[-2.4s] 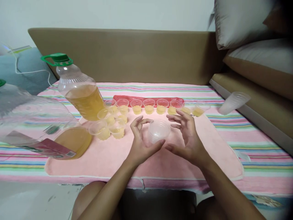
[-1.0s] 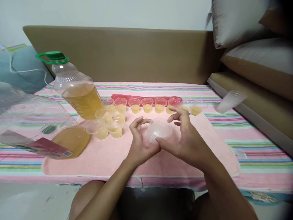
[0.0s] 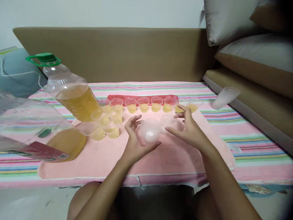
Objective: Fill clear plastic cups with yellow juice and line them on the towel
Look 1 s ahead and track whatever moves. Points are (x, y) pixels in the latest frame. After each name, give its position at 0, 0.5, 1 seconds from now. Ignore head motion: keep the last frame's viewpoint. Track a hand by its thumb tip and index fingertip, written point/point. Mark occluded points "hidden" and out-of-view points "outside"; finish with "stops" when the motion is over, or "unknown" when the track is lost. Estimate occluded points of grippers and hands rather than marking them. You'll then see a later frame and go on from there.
right hand: (167, 127)/(178, 107) (167, 130)/(176, 108) (160, 139)/(173, 104)

